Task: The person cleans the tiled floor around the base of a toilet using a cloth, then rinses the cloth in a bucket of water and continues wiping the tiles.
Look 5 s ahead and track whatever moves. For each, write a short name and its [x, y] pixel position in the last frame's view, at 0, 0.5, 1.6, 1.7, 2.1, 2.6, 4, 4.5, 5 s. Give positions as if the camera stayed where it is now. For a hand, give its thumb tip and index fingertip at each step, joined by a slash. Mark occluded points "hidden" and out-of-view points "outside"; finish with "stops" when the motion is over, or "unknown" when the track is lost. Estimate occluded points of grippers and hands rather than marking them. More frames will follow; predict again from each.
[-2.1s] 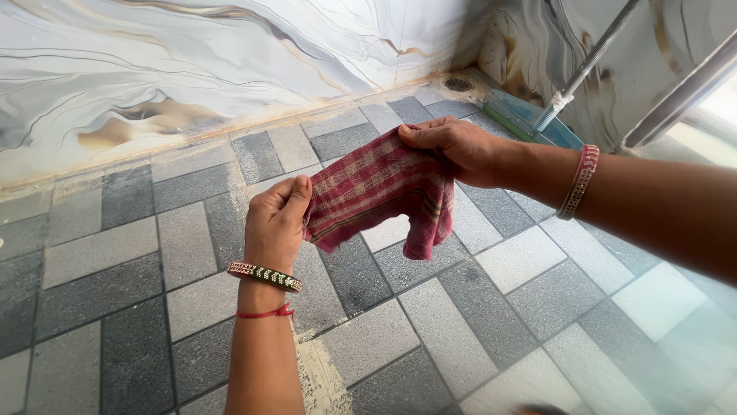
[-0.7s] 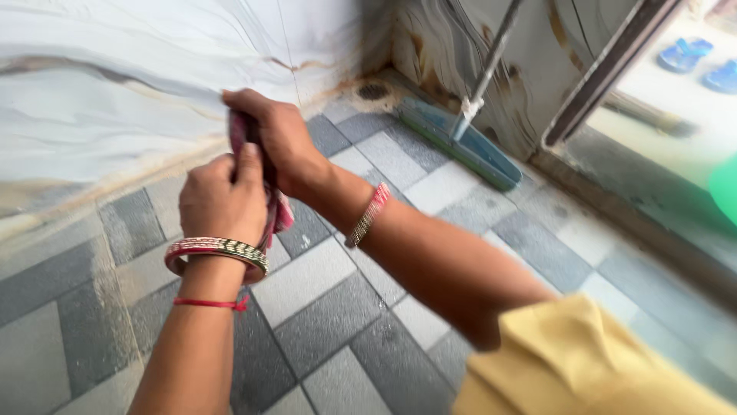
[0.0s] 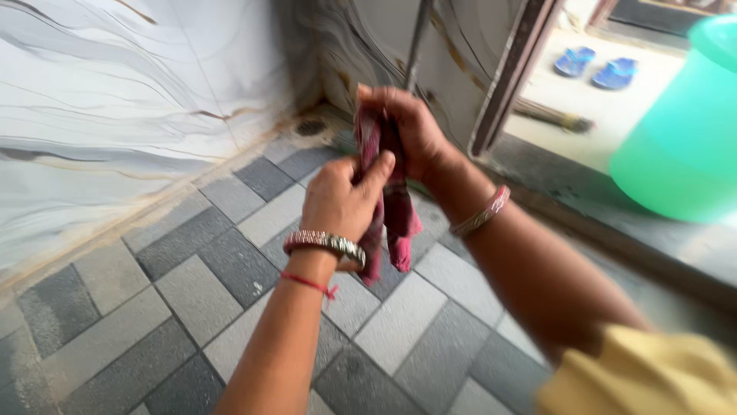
red checkered cloth: [387, 202] [450, 207] [709, 182] [713, 181] [687, 186] [696, 187] [517, 276] [353, 289] [283, 254]
green plastic bucket: [685, 133] [685, 133] [685, 133] [685, 133] outside outside [653, 207] [455, 215] [427, 215]
left hand: [392, 152]/[376, 180] [441, 163]/[442, 185] [724, 147]/[726, 141] [734, 144]/[734, 145] [718, 151]/[712, 153] [716, 126]/[691, 139] [510, 209]/[509, 222] [341, 215]/[347, 226] [297, 197]/[270, 231]
right hand: [365, 85]/[363, 114] [431, 124]/[432, 140] [673, 105]/[687, 93] [717, 92]/outside [729, 102]/outside [732, 160]/outside [720, 185]/[717, 187] [541, 190]/[536, 196] [487, 170]/[504, 120]

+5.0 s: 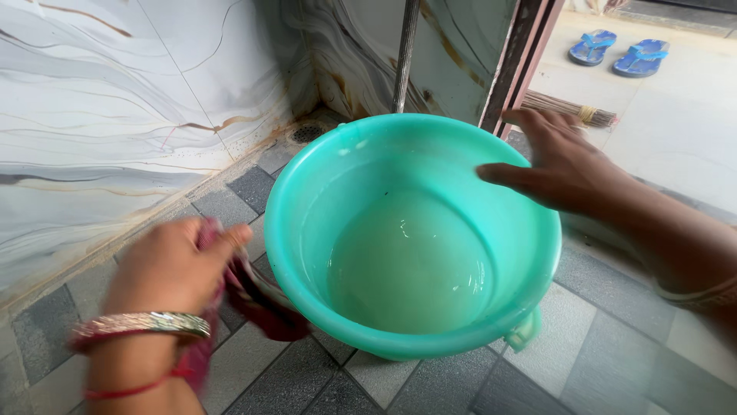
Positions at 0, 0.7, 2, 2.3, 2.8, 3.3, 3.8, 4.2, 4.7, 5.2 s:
red checkered cloth: [240, 290] [421, 194] [419, 172] [413, 151] [403, 235] [408, 209] [416, 173] [431, 162] [409, 230] [419, 271]
left hand: [255, 225]/[225, 264] [400, 158]/[376, 145] [374, 164]/[389, 156] [356, 147]/[364, 147] [391, 188]/[373, 195] [372, 207]/[376, 196] [379, 193]/[387, 178] [382, 157]/[388, 161] [377, 207]/[367, 195] [385, 209]/[378, 195]
right hand: [482, 183]/[503, 124] [421, 139]/[415, 144] [447, 112]/[439, 109] [450, 103]/[454, 105] [401, 225]/[403, 216] [410, 260]/[412, 256] [430, 130]/[428, 134] [465, 87]/[457, 96] [412, 202]/[401, 205] [406, 267]/[410, 261]

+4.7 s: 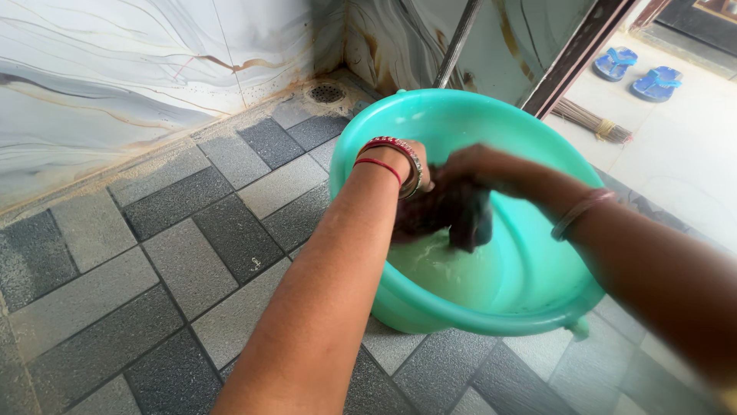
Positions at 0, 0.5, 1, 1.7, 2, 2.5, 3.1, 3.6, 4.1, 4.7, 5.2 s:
red checkered cloth: [449, 210] [430, 251] [445, 256] [434, 200] [472, 98] [438, 134] hidden hidden hidden [525, 111] [496, 86]
left hand: [427, 182]/[413, 168] [440, 184]/[428, 170] [441, 183]/[434, 171] [443, 108]/[419, 132] [413, 94]/[413, 138] [432, 96]/[458, 105] [479, 103]/[494, 113] [478, 89]/[472, 123] [517, 85]/[474, 147] [532, 101]/[487, 141] [499, 117]/[456, 100]
right hand: [455, 183]/[442, 184] [419, 245]/[422, 241] [429, 256]/[432, 253] [447, 162]/[436, 164] [573, 5]/[548, 7] [437, 142]/[446, 111] [473, 97]/[477, 105] [541, 46]/[506, 100] [573, 42]/[527, 97] [568, 45]/[544, 89] [523, 66]/[542, 19]

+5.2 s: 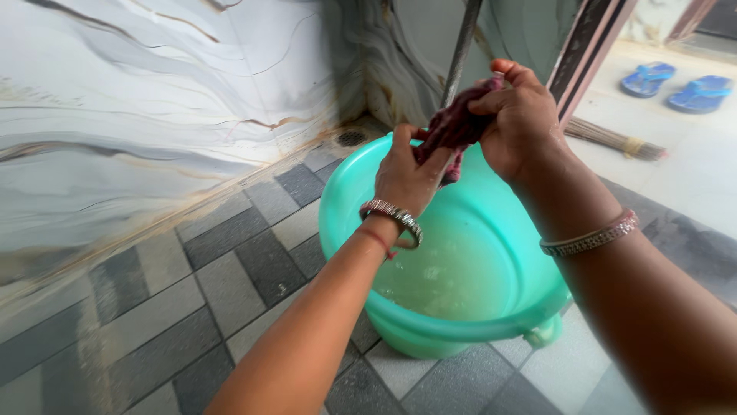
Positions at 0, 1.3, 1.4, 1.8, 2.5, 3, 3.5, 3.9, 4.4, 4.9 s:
red checkered cloth: [457, 124] [142, 253] [134, 245] [114, 244] outside outside outside outside outside outside
left hand: [457, 151]/[427, 139] [96, 181]/[106, 180] [97, 170]/[100, 181] [75, 200]/[74, 200] outside outside outside outside outside outside
right hand: [479, 106]/[490, 67] [148, 221]/[151, 209] [140, 225]/[143, 218] [95, 207]/[101, 215] outside outside outside outside outside outside

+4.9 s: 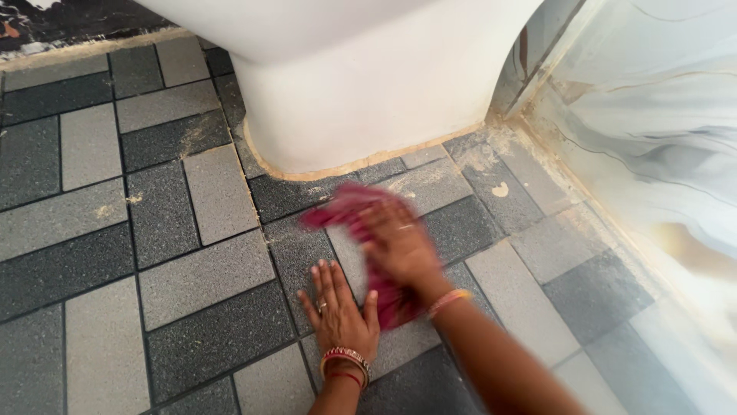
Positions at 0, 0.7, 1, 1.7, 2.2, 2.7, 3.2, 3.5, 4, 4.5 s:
red checkered cloth: [374, 251] [460, 290] [386, 294] [504, 264] [369, 253] [358, 250] [486, 203] [466, 200] [510, 183] [604, 295]
left hand: [372, 287]/[328, 262] [386, 289]/[344, 255] [383, 291]/[337, 254] [384, 290]/[329, 260] [371, 290]/[311, 262] [370, 275]/[316, 258] [440, 274]/[399, 235] [441, 261]/[402, 226] [451, 255]/[407, 223] [454, 309]/[427, 255]
right hand: [371, 246]/[370, 213] [418, 289]/[438, 256] [377, 305]/[372, 265] [457, 245]/[483, 217] [355, 236]/[357, 202] [333, 250]/[326, 215] [448, 188]/[461, 165] [444, 189]/[449, 158] [488, 168]/[510, 148] [594, 270]/[637, 270]

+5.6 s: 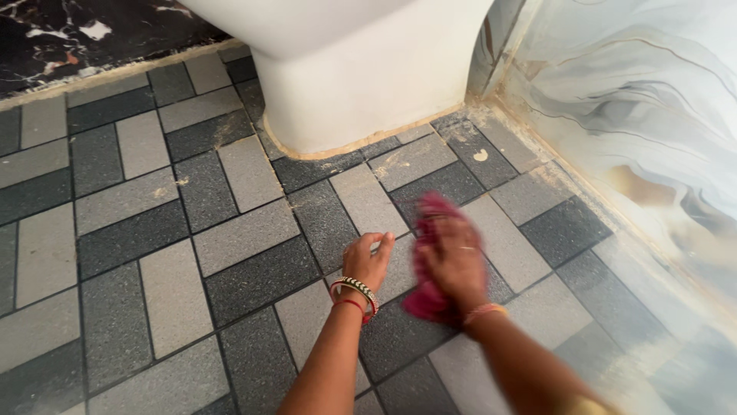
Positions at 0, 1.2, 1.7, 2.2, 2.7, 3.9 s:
red checkered cloth: [441, 259] [435, 241] [328, 207] [427, 175] [405, 253] [518, 318]
left hand: [391, 234]/[381, 237] [389, 201]/[384, 206] [381, 167]/[379, 172] [402, 173]/[397, 176] [494, 214]/[480, 213] [587, 353]/[555, 294]
right hand: [424, 248]/[443, 219] [384, 241]/[398, 211] [307, 218]/[311, 185] [411, 176]/[420, 149] [488, 237]/[477, 216] [502, 335]/[509, 303]

